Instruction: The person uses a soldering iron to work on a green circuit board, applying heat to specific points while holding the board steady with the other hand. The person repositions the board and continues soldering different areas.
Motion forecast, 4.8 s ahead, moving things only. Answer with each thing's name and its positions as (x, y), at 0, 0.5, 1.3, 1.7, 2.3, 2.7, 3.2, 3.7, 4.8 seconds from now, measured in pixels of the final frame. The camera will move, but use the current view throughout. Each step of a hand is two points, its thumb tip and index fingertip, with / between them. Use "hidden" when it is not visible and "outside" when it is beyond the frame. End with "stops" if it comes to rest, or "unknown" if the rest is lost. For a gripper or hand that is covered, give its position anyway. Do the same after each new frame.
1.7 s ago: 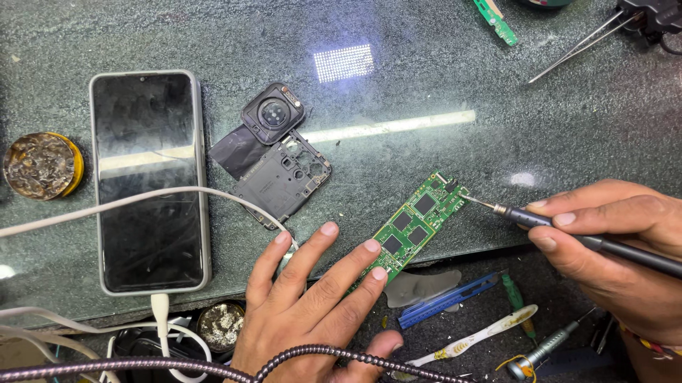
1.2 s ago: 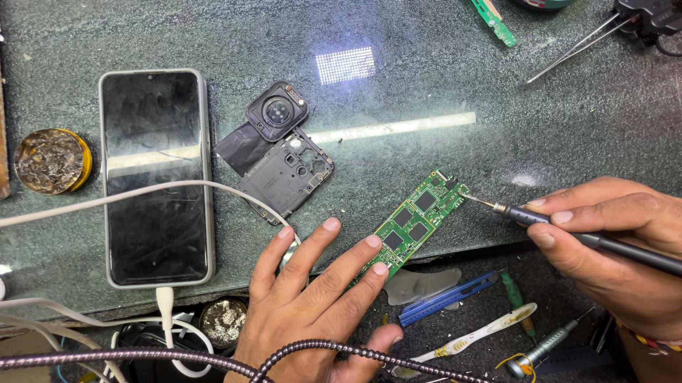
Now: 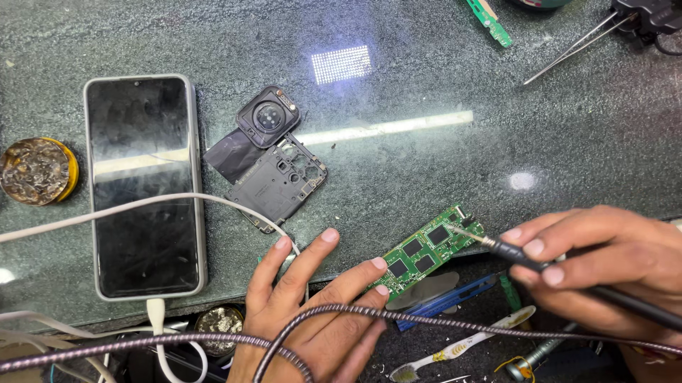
black-handled soldering iron: (570, 280) (559, 282) (559, 272) stops
right hand: (520, 274)/(553, 264) (513, 281)/(530, 275) (511, 272)/(535, 259) stops

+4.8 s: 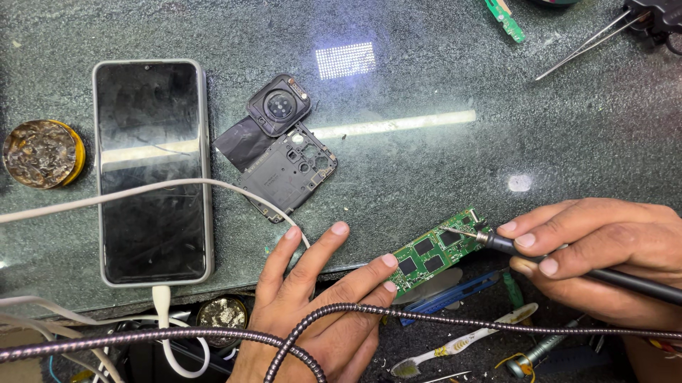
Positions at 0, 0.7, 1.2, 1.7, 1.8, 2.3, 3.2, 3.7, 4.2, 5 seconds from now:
black-handled soldering iron: (570, 267) (569, 269) (571, 266) (570, 264) (570, 266) (572, 266) (577, 261) (594, 249) (602, 248) (593, 265)
long green circuit board: (409, 266) (410, 266) (410, 266) (410, 266) (410, 265) (412, 266) (408, 251) (406, 239) (396, 247) (430, 207)
left hand: (376, 325)/(388, 293) (378, 324)/(390, 291) (381, 324)/(390, 292) (381, 325)/(391, 293) (382, 325)/(392, 292) (383, 325)/(392, 293) (383, 320)/(392, 279) (389, 345)/(393, 266) (311, 355)/(373, 291) (458, 346)/(426, 257)
right hand: (520, 268)/(549, 259) (522, 272)/(550, 262) (527, 271)/(553, 263) (526, 269)/(554, 261) (525, 270)/(556, 262) (528, 270)/(558, 263) (534, 264)/(569, 255) (561, 261)/(597, 249) (565, 254)/(593, 244) (549, 269)/(569, 256)

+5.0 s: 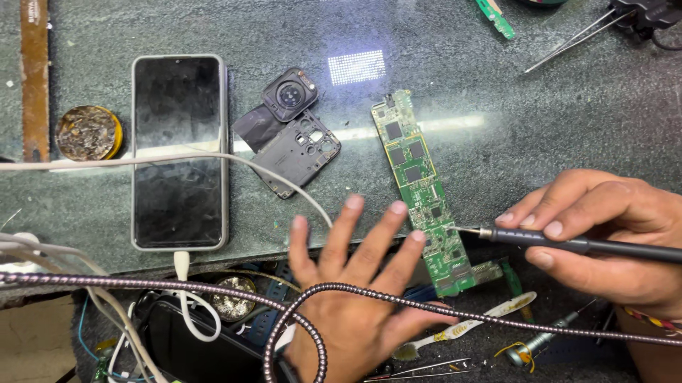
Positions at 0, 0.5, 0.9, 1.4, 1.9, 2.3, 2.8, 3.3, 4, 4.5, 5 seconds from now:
black-handled soldering iron: (575, 245) (581, 233) (605, 218) (612, 211) (579, 273) (562, 273) (556, 269) (557, 262) (556, 263) (558, 276) (550, 279)
long green circuit board: (425, 194) (421, 195) (421, 203) (404, 195) (410, 206) (413, 205) (412, 210) stops
black plastic phone inner cover with film flap: (292, 154) (292, 154) (275, 174) (260, 215) (270, 225) (271, 225) (271, 225) (271, 225) (271, 225) (273, 232) (276, 235)
left hand: (451, 324)/(420, 238) (453, 301)/(427, 243) (442, 286)/(437, 221) (405, 265)/(393, 211) (398, 263)/(396, 226) (403, 265)/(396, 230) (403, 263)/(395, 232) (404, 267)/(395, 232) (406, 267)/(395, 233) (406, 264)/(394, 232) (410, 273)/(398, 237)
right hand: (537, 251)/(552, 235) (551, 242)/(572, 225) (588, 234)/(610, 213) (596, 226)/(622, 204) (521, 256)/(556, 246) (516, 269)/(542, 247) (510, 265)/(540, 246) (516, 259)/(547, 241) (521, 255)/(550, 238) (515, 276)/(537, 269) (510, 281)/(526, 275)

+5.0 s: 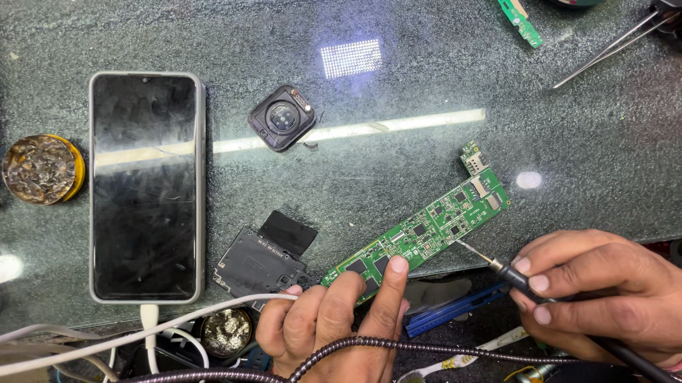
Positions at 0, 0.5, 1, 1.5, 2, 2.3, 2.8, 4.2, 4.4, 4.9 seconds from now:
black-handled soldering iron: (565, 317) (563, 313) (563, 313) (565, 311) (571, 301) (570, 300) (571, 299) (571, 297) (570, 298) (586, 286)
right hand: (519, 313)/(540, 313) (516, 310)/(540, 309) (525, 308)/(539, 306) (521, 310)/(548, 303) (534, 287)/(578, 267) (531, 287)/(578, 270) (529, 286)/(576, 268) (532, 286)/(578, 271) (530, 286)/(575, 271) (538, 270)/(577, 261)

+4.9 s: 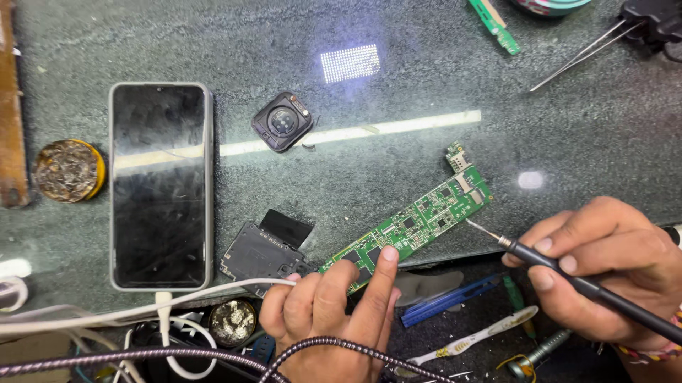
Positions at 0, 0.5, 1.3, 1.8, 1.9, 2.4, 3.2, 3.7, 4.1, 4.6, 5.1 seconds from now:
black-handled soldering iron: (581, 284) (574, 270) (584, 181) (582, 227) (580, 244) (578, 267) stops
long green circuit board: (405, 227) (407, 218) (408, 178) (427, 188) (431, 192) (440, 206) stops
black plastic phone inner cover with film flap: (265, 255) (265, 255) (313, 204) (336, 234) (345, 244) stops
left hand: (400, 294)/(389, 255) (398, 325)/(384, 296) (461, 276)/(407, 218) (501, 300)/(419, 220) (512, 312)/(422, 228) (434, 269)/(430, 250) (433, 273)/(431, 248) stops
right hand: (534, 268)/(573, 260) (510, 251)/(538, 245) (506, 175)/(516, 160) (523, 229)/(542, 216) (522, 243)/(545, 227) (529, 267)/(555, 245) (528, 267)/(553, 248) (531, 263)/(555, 241) stops

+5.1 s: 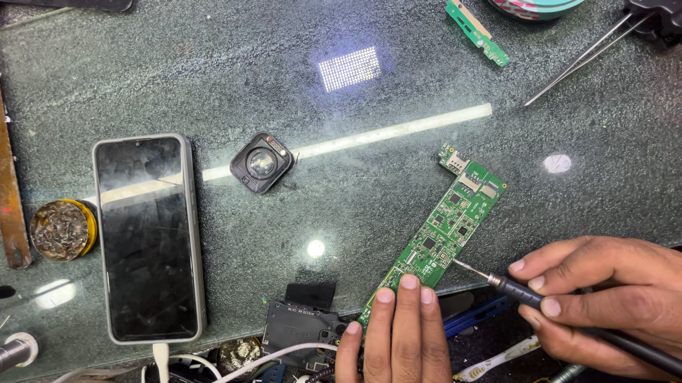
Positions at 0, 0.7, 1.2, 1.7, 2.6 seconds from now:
right hand: (526, 308)/(548, 295) (526, 310)/(548, 297) (527, 310)/(549, 299) (521, 320)/(540, 304) (530, 319)/(545, 313)

